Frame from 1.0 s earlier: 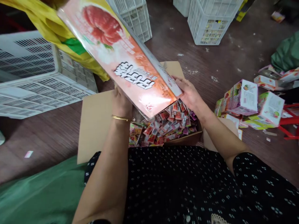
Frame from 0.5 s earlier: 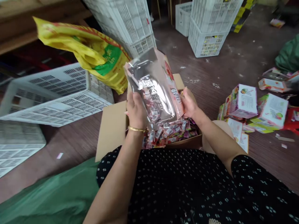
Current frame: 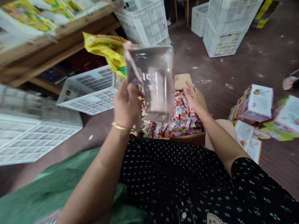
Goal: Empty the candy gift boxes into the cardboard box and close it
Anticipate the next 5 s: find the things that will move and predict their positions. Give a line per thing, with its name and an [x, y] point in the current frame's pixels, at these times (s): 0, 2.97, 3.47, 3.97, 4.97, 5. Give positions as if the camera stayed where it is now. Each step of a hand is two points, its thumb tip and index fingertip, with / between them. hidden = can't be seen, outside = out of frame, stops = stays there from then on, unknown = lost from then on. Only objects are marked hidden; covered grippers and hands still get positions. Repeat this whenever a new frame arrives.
pile of small candy packets: [173, 117] [169, 115] [169, 116] [165, 119] stops

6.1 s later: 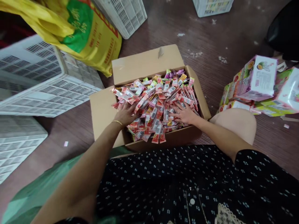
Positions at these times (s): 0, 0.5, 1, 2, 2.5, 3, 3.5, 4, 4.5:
left hand: [135, 112]/[134, 102] [159, 130]/[163, 123] [171, 122]/[171, 114] unknown
right hand: [174, 119]/[169, 114] [174, 119]/[169, 115] [174, 111]/[174, 104] [176, 94]/[182, 85] [176, 96]/[179, 87] [167, 109]/[168, 94] [170, 120]/[164, 106] [171, 96]/[174, 83] [174, 94]/[176, 85]

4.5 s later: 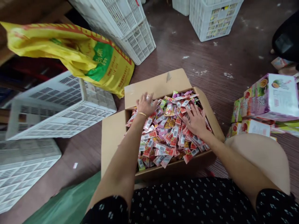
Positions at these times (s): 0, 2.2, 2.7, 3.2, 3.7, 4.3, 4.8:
brown cardboard box: [167, 129] hidden [163, 151] [163, 131] [157, 119] [159, 116] [159, 120]
pile of small candy packets: [167, 129] [164, 132] [164, 132] [164, 132] [164, 132] [162, 111] [161, 112]
left hand: [159, 103]/[155, 97] [139, 130]/[137, 131] unknown

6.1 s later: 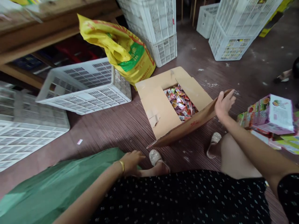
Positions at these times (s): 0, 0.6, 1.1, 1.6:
brown cardboard box: [178, 106] [174, 104] [171, 104] [174, 108]
pile of small candy packets: [180, 103] [176, 103] [173, 98] hidden
left hand: [142, 173]/[147, 162] [195, 113]/[198, 110] [142, 90]/[132, 85] [153, 109]/[152, 110]
right hand: [220, 94]/[231, 91] [211, 106]/[225, 97] [185, 109]/[190, 100] [186, 107]/[193, 100]

